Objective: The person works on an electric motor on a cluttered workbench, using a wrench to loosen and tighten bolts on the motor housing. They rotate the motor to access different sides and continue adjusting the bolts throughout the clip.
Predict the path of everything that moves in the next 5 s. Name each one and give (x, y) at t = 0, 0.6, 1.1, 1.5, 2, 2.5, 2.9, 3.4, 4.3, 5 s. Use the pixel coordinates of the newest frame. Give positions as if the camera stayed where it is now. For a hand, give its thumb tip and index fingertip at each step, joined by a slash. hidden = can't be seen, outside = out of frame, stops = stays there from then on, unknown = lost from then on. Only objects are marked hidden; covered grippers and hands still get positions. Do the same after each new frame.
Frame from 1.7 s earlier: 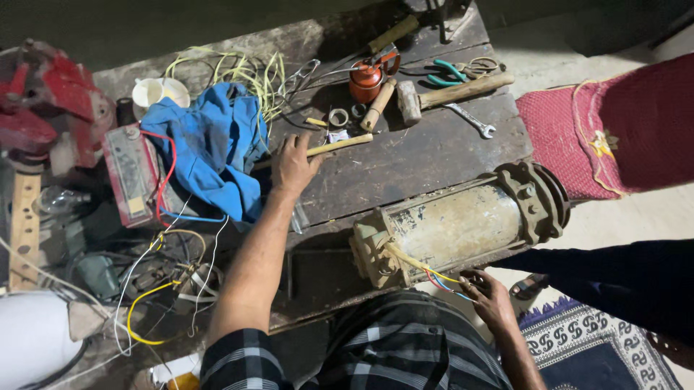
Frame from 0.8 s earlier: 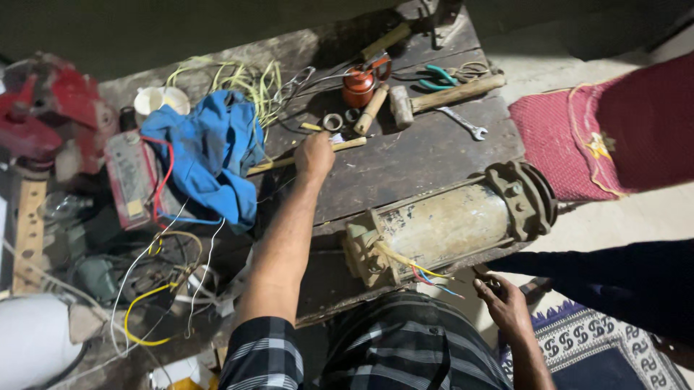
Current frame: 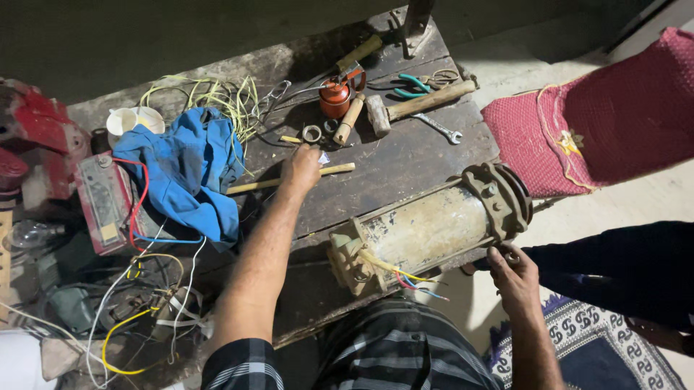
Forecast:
beige cylindrical electric motor: (429, 232) (429, 232) (429, 232) (429, 232) (429, 232) (429, 232) (429, 232) (429, 232) (429, 232) (440, 220)
small steel wrench: (506, 256) (629, 244) outside outside outside outside outside (574, 221) hidden hidden
small white packet: (323, 158) (529, 209) hidden hidden hidden hidden hidden hidden hidden hidden
left hand: (318, 165)/(316, 159) (508, 214)/(511, 199) (504, 179)/(496, 148) (506, 183)/(497, 160) (525, 170)/(534, 146) (539, 179)/(523, 170) (458, 146)/(449, 130) (379, 189)/(370, 173) (304, 216)/(294, 214) (358, 199)/(364, 206)
right hand: (492, 250)/(489, 246) (515, 221)/(521, 193) (679, 220)/(676, 216) outside outside outside outside (566, 215)/(559, 211) (545, 192)/(537, 197) (542, 201)/(534, 203)

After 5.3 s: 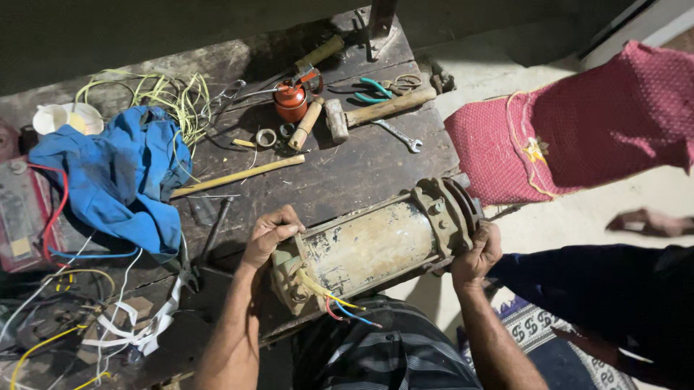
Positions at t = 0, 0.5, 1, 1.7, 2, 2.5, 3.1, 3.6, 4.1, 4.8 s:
beige cylindrical electric motor: (374, 245) (341, 243) (347, 216) (362, 228) (356, 223) (360, 218) (356, 225) (364, 219) stops
long thin metal bolt rod: hidden hidden hidden (310, 343) (310, 343) (310, 343) (310, 343) (310, 343) (312, 302) (351, 302)
left hand: (293, 229)/(296, 235) (262, 273)/(267, 275) (302, 287)/(305, 290) (281, 165)/(274, 161) (315, 142)/(301, 139) (316, 136)/(313, 129) (268, 219)/(249, 220) (268, 263)/(268, 275) (350, 280)/(365, 281) (335, 310)/(372, 310)
right hand: (483, 228)/(471, 232) (429, 172)/(425, 182) (369, 106)/(372, 115) (423, 309)/(413, 287) (395, 324)/(397, 293) (398, 319)/(403, 285) (461, 250)/(440, 226) (479, 222)/(443, 196) (463, 281)/(461, 270) (371, 353)/(362, 341)

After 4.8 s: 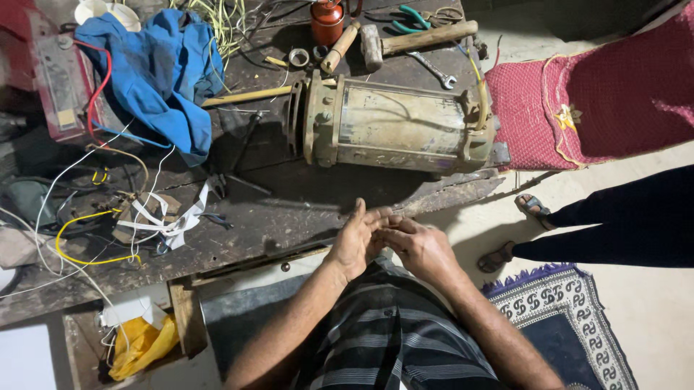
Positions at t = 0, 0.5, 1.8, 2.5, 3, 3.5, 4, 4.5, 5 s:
small steel wrench: hidden hidden (445, 215) (461, 195) (473, 181) (475, 181) hidden hidden hidden
long thin metal bolt rod: (370, 207) (396, 212) hidden hidden hidden hidden hidden hidden hidden
left hand: (357, 200)/(391, 210) (374, 205)/(384, 212) (384, 173)/(386, 168) (388, 166)/(388, 158) (392, 163)/(392, 157) (390, 163)/(391, 157) (390, 167)/(389, 162) (393, 169)/(394, 164) (395, 171)/(397, 167)
right hand: (387, 243)/(379, 232) (395, 228)/(394, 221) (453, 178)/(450, 178) (454, 175)/(455, 173) (457, 172)/(455, 170) (460, 175)/(459, 166) (456, 179)/(456, 171) (462, 179)/(461, 175) (457, 181)/(458, 180)

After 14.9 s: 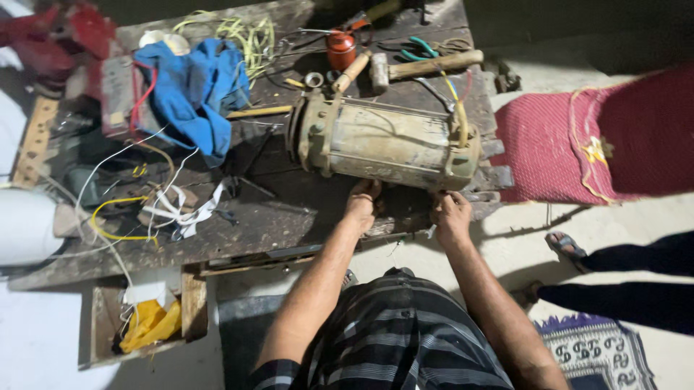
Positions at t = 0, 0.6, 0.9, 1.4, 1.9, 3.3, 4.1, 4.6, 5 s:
beige cylindrical electric motor: (384, 141) (384, 141) (384, 141) (384, 141) (384, 141) (384, 141) (384, 141) (376, 144) (371, 165)
small steel wrench: (433, 229) (429, 226) (428, 227) (427, 232) (486, 187) (431, 217) (497, 185) (476, 148) (485, 158)
left hand: (379, 181)/(380, 177) (380, 177)/(383, 175) (378, 178)/(381, 176) (378, 178)/(381, 176) (359, 187)/(366, 181) (267, 173)/(262, 169) (372, 183)/(373, 173) (365, 172)/(369, 168) (362, 201)/(359, 194)
right hand: (439, 192)/(437, 193) (439, 189)/(439, 192) (436, 188)/(435, 191) (418, 238)/(411, 234) (474, 194)/(468, 195) (439, 200)/(430, 212) (491, 183)/(480, 183) (472, 139)/(475, 128) (480, 146)/(476, 135)

